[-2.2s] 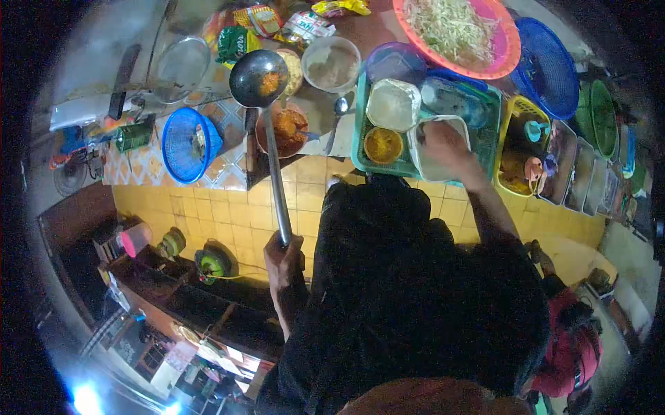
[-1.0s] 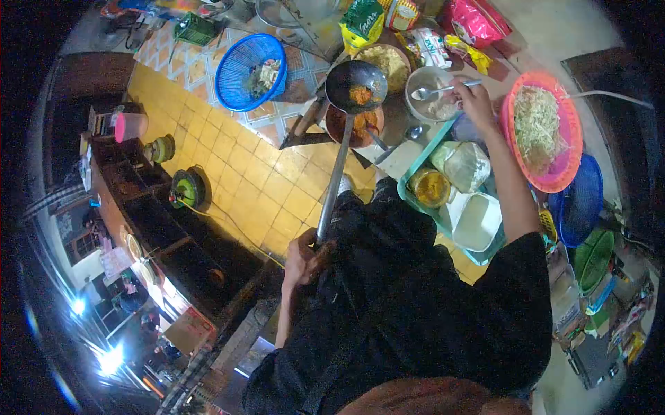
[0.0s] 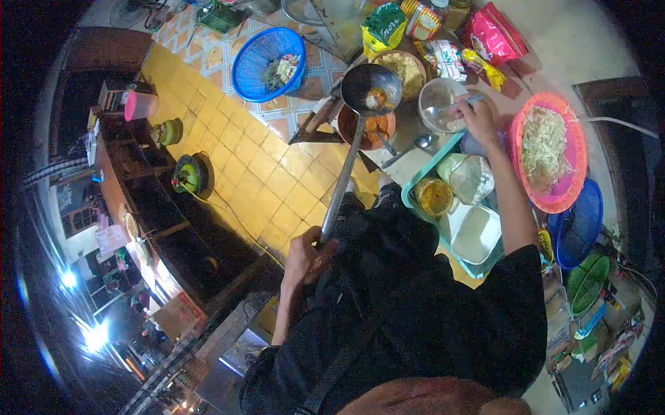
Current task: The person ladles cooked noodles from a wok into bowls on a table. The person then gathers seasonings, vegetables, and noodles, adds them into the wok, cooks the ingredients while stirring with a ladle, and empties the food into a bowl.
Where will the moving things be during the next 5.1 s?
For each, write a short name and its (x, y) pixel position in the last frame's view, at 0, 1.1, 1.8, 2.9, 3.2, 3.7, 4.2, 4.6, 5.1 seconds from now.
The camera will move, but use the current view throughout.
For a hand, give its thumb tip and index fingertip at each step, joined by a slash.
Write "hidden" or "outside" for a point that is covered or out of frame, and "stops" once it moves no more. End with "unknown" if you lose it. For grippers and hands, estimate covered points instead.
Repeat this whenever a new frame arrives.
long steel ladle: (356, 140) (342, 175) (358, 157) (247, 379) (258, 397) (265, 388) (266, 387) (263, 383) (260, 393)
left hand: (336, 241)/(324, 244) (327, 271)/(316, 270) (338, 258)/(325, 257) (269, 371)/(273, 368) (264, 394)/(265, 385) (318, 381)/(319, 376) (310, 386)/(312, 382) (296, 384)/(297, 382) (311, 384)/(313, 382)
right hand: (458, 98)/(456, 102) (446, 99)/(447, 100) (464, 101)/(460, 103) (287, 377)/(285, 374) (266, 385)/(267, 384) (271, 378)/(270, 377) (268, 380)/(270, 377) (268, 375)/(268, 373) (252, 379)/(252, 382)

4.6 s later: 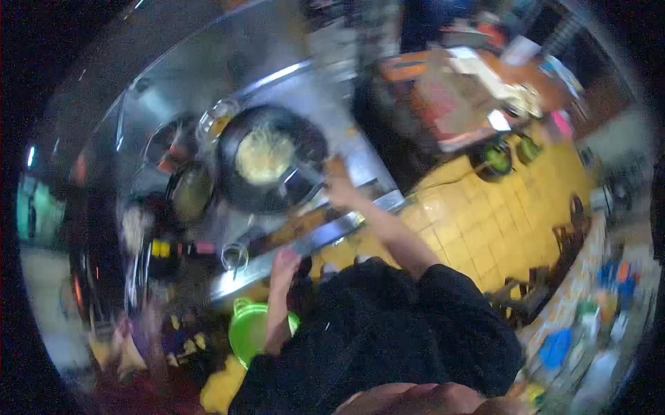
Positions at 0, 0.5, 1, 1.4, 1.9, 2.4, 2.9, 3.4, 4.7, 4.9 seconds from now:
long steel ladle: (299, 168) (288, 136) (313, 163) (281, 132) (298, 142) (280, 127) (303, 135) (291, 164) (285, 166) (285, 166)
noodles with vegetables: (264, 156) (260, 160) (267, 160) (258, 163) (267, 159) (262, 160) (267, 156) (257, 169) (269, 158) (269, 158)
left hand: (298, 256)/(295, 252) (290, 281)/(286, 277) (270, 296)/(269, 295) (260, 296)/(261, 295) (265, 311)/(266, 310) (263, 303)/(263, 302) (267, 309)/(268, 308) (253, 303)/(251, 301) (343, 248)/(342, 244) (390, 257)/(388, 253)
right hand: (322, 199)/(323, 195) (326, 160)/(314, 150) (331, 182)/(327, 173) (316, 151)/(305, 142) (334, 177)/(331, 170) (327, 153)/(311, 145) (344, 169)/(337, 162) (335, 201)/(329, 193) (443, 253)/(437, 252) (502, 304)/(500, 301)

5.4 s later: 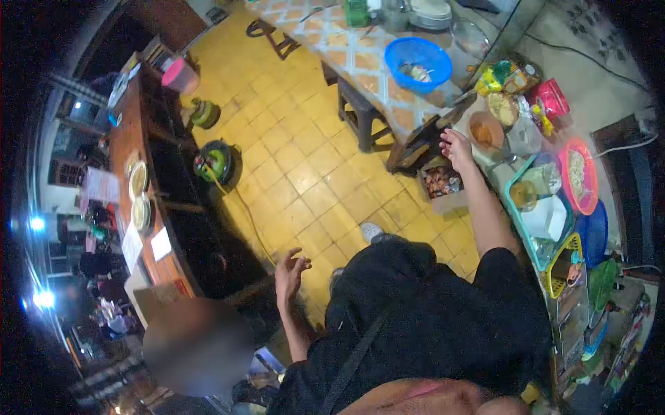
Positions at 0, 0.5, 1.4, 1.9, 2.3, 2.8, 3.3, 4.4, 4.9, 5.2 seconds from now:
long steel ladle: (269, 404) (269, 404) (269, 404) (269, 404) (269, 404) (269, 404) (269, 404) (271, 404) (252, 398) (261, 397)
shallow steel bowl: (470, 38) (470, 38) (457, 32) (454, 83) (325, 173) (243, 373) (234, 388) stops
blue plastic colander with vegetables: (418, 64) (413, 61) (402, 54) (402, 54) (402, 54) hidden hidden hidden hidden hidden
left hand: (308, 261)/(303, 254) (304, 163)/(303, 165) (393, 66)/(389, 76) (397, 61)/(388, 70) (302, 208)/(288, 204) (257, 389)/(259, 393) (246, 399)/(250, 405) outside outside outside
right hand: (447, 131)/(445, 130) (442, 56)/(443, 64) (458, 57)/(458, 62) (458, 119)/(463, 120) (353, 177)/(353, 178) (256, 354)/(264, 354) (247, 380)/(251, 376) outside/(278, 413) outside (265, 410)/(257, 412)

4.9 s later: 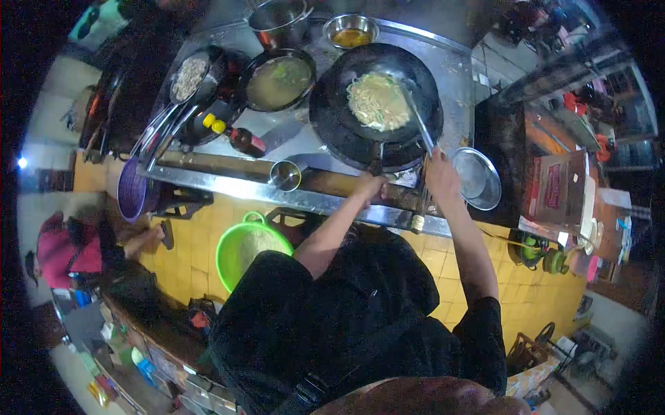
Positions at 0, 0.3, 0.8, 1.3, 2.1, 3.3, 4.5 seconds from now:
long steel ladle: (418, 118) (415, 138) (458, 158) (475, 157) (499, 171) (501, 175) (487, 164)
black wok with a handle: (379, 95) (380, 100) (386, 107) (397, 113) (426, 109) (429, 96) (430, 94)
noodles with vegetables: (379, 102) (380, 109) (386, 118) (401, 133) (440, 136) (456, 143) (475, 173)
left hand: (387, 177)/(385, 184) (374, 187)/(369, 192) (383, 229)/(377, 227) (405, 252)/(398, 251) (423, 240)/(417, 236) (426, 224)/(419, 220) (425, 224)/(418, 222)
right hand: (435, 165)/(440, 148) (447, 210)/(451, 190) (480, 249)/(487, 230) (500, 258)/(505, 238) (514, 267)/(523, 247) (514, 269)/(523, 251) (511, 260)/(523, 245)

